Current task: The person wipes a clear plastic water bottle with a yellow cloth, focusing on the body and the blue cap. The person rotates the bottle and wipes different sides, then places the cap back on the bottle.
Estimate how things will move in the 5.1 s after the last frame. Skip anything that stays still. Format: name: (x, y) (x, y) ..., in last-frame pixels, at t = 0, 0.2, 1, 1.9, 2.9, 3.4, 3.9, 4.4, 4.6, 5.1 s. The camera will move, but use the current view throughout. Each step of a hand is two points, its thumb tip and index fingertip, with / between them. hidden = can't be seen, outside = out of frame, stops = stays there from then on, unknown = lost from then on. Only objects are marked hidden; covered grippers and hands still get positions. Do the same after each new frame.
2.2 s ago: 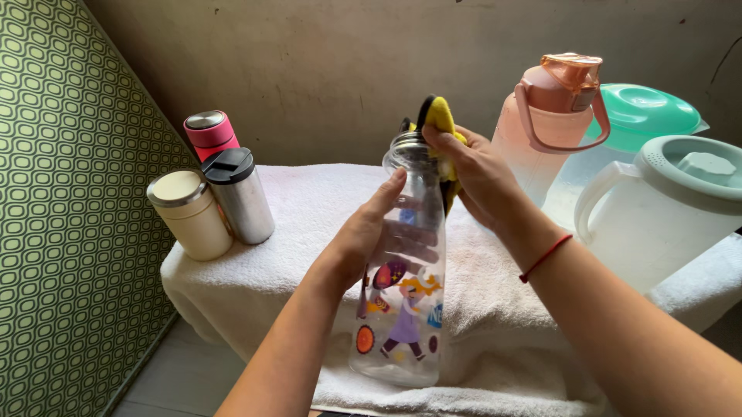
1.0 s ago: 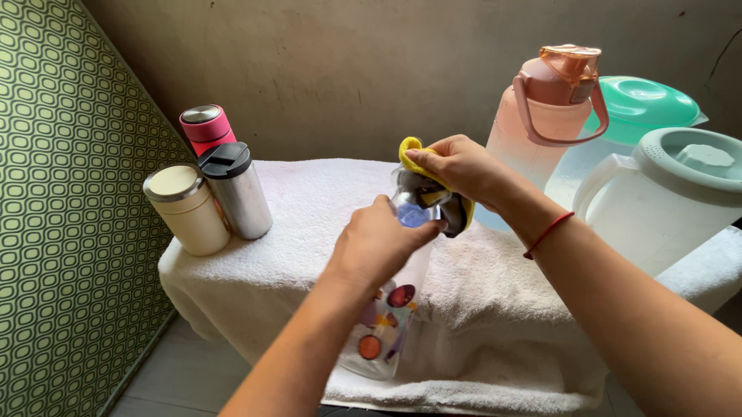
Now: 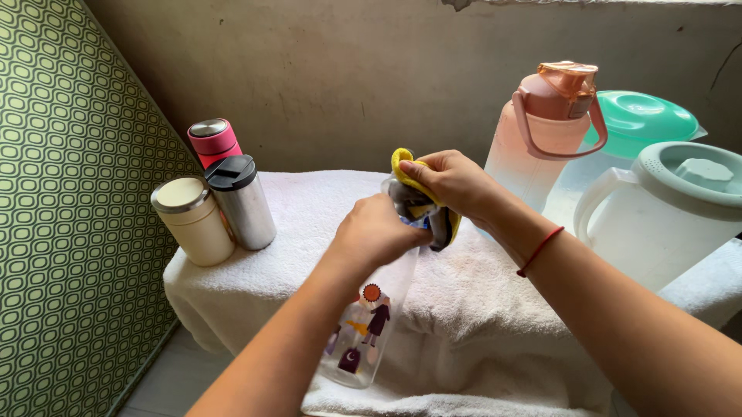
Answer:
clear plastic bottle with cartoon print: (376, 287) (379, 279) (378, 283) (383, 217) (357, 191) (379, 196) (371, 177) (374, 165) (377, 171) (363, 173)
yellow and gray cloth: (427, 199) (428, 168) (429, 197) (406, 154) (398, 224) (428, 260) (436, 215) (458, 193) (454, 168) (397, 200)
left hand: (435, 239)/(406, 228) (416, 202)/(415, 219) (433, 233)/(401, 219) (368, 122)/(370, 156) (328, 109)/(339, 142) (343, 117)/(357, 140) (345, 140)/(379, 148) (331, 151)/(378, 143) (334, 151)/(386, 147) (332, 152)/(373, 150)
right hand: (405, 163)/(399, 184) (431, 145)/(407, 161) (411, 158)/(406, 184) (395, 180)/(385, 161) (379, 249)/(390, 207) (400, 226)/(383, 222) (430, 171)/(413, 185) (458, 172)/(453, 167) (439, 165)/(443, 163) (402, 226)/(387, 184)

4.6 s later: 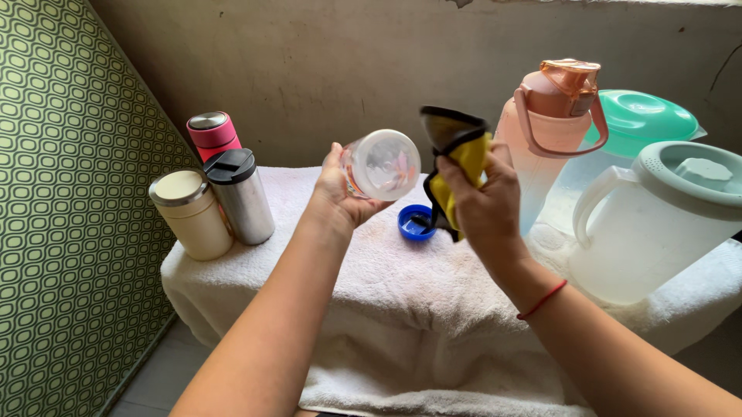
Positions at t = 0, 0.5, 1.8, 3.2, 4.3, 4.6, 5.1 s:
clear plastic bottle with cartoon print: (377, 167) (363, 169) (401, 195) (401, 174) (414, 208) (407, 197) (411, 189)
yellow and gray cloth: (456, 164) (399, 195) (410, 170) (433, 201) (434, 182) (439, 187) (446, 173)
left hand: (335, 147)/(386, 143) (332, 148)/(374, 146) (376, 151)/(415, 161) (366, 149)/(402, 161) (443, 221)/(419, 212) (440, 219)/(397, 202) (417, 161)/(418, 182)
right hand: (440, 161)/(444, 159) (402, 222)/(388, 180) (402, 148)/(401, 134) (433, 147)/(407, 163) (426, 144)/(406, 153) (413, 142)/(411, 151) (416, 126)/(408, 138)

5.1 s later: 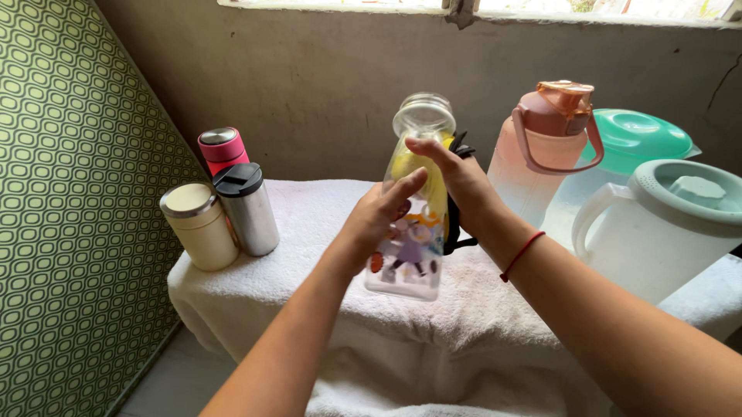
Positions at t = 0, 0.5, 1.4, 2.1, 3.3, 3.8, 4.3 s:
clear plastic bottle with cartoon print: (413, 203) (382, 201) (385, 225) (352, 210) stops
yellow and gray cloth: (446, 188) (395, 193) (448, 160) (482, 254) (471, 256) stops
blue bottle cap: hidden hidden (420, 235) (420, 235) (413, 257) (407, 253) (406, 258)
left hand: (418, 176)/(420, 196) (356, 159)/(381, 183) (394, 207)/(373, 209) (368, 210)/(336, 192) (378, 226)/(329, 178) (375, 226)/(335, 185) (375, 227)/(335, 187)
right hand: (418, 143)/(410, 154) (409, 166)/(391, 175) (436, 126)/(433, 126) (428, 263)/(426, 251) (409, 278)/(403, 233) (400, 273)/(403, 232) (403, 266)/(405, 231)

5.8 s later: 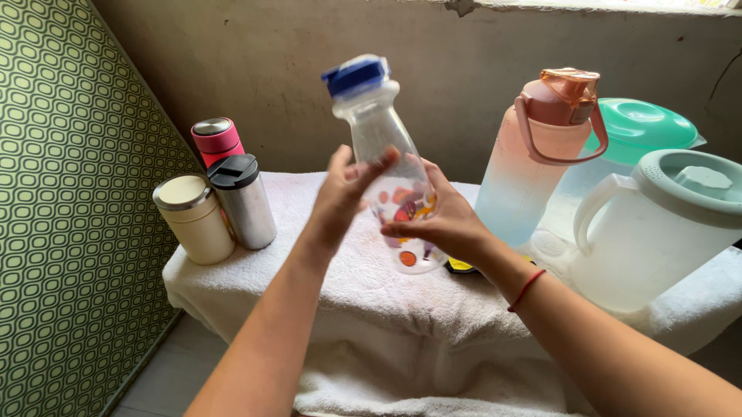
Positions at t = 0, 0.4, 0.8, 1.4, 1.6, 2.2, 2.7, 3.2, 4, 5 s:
clear plastic bottle with cartoon print: (392, 174) (402, 194) (403, 202) (387, 196) (387, 193) (410, 197) (407, 200) (395, 210) (386, 193) (390, 193)
blue bottle cap: (355, 76) (340, 134) (343, 141) (327, 128) (330, 143) (337, 163) (344, 159) (342, 133) (327, 135) (328, 146)
left hand: (382, 159)/(350, 145) (356, 120)/(309, 105) (345, 116)/(341, 116) (344, 111)/(343, 110) (331, 108)/(339, 123) (344, 144)/(339, 172) (345, 158)/(347, 142) (343, 128)/(338, 102) (330, 105)/(335, 98) (332, 131)/(339, 138)
right hand: (386, 231)/(406, 159) (408, 255)/(420, 168) (412, 262)/(418, 174) (403, 257)/(408, 170) (408, 243)/(413, 162) (437, 244)/(435, 172) (423, 259)/(431, 174) (401, 274)/(408, 182) (401, 261)/(413, 169) (413, 245)/(429, 160)

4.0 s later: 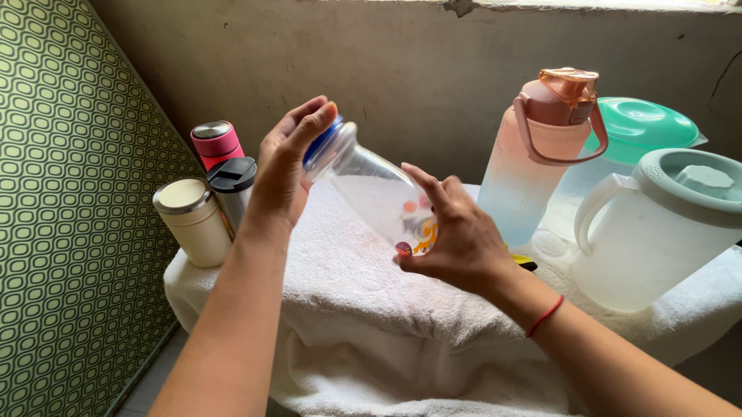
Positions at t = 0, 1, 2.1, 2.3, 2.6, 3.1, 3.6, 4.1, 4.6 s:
clear plastic bottle with cartoon print: (380, 195) (384, 195) (384, 204) (387, 212) (394, 230) (379, 233) (384, 235) (364, 222) (365, 224)
yellow and gray cloth: (522, 261) (522, 261) (522, 261) (522, 261) (522, 261) (522, 261) (522, 261) (452, 240) (454, 211)
blue bottle cap: (320, 138) (322, 148) (317, 149) (318, 144) (317, 122) (309, 137) (323, 138) (329, 126) (337, 133)
left hand: (322, 108)/(327, 100) (325, 134)/(333, 140) (331, 133)/(331, 147) (324, 132)/(331, 132) (305, 120)/(330, 119) (321, 124)/(327, 132) (318, 124)/(329, 126) (329, 154)/(352, 162) (336, 165)/(350, 174)
right hand: (397, 262)/(406, 170) (409, 246)/(422, 160) (400, 263)/(415, 179) (395, 269)/(403, 195) (434, 243)/(379, 235) (385, 273)/(388, 215) (401, 257)/(381, 228) (437, 242)/(442, 219) (470, 159)/(468, 157)

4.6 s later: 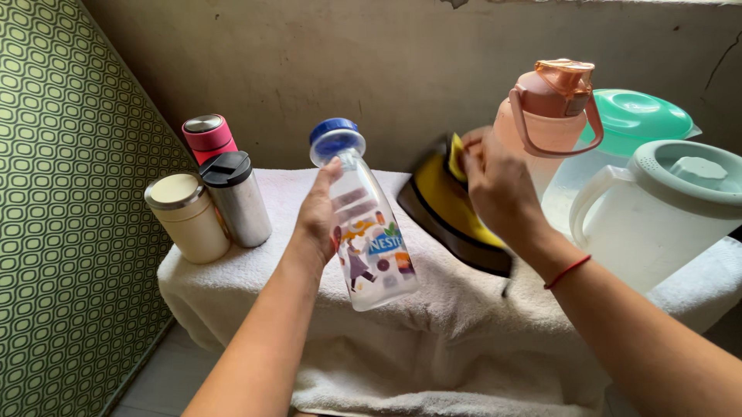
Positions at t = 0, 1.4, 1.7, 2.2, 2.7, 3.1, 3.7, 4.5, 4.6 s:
clear plastic bottle with cartoon print: (363, 222) (355, 181) (359, 193) (373, 238) (408, 266) (389, 258) (365, 242) (345, 246) (343, 250)
yellow and gray cloth: (452, 208) (416, 242) (412, 286) (433, 128) (432, 143) (437, 157) (434, 162) (444, 169) (438, 158)
blue bottle cap: (334, 131) (303, 84) (290, 95) (372, 123) (412, 126) (395, 140) (418, 164) (398, 184) (394, 177)
left hand: (333, 162)/(347, 172) (315, 126)/(336, 135) (325, 139)/(332, 131) (400, 185)/(380, 173) (424, 188)/(455, 202) (430, 203)/(410, 193) (410, 238)/(391, 175) (382, 252)/(364, 198) (384, 249)/(365, 196)
right hand: (467, 156)/(466, 154) (405, 246)/(387, 222) (431, 241)/(399, 245) (459, 111)/(429, 102) (447, 125)/(410, 135) (428, 135)/(415, 150) (434, 131)/(410, 146) (444, 157)/(439, 141) (431, 152)/(427, 133)

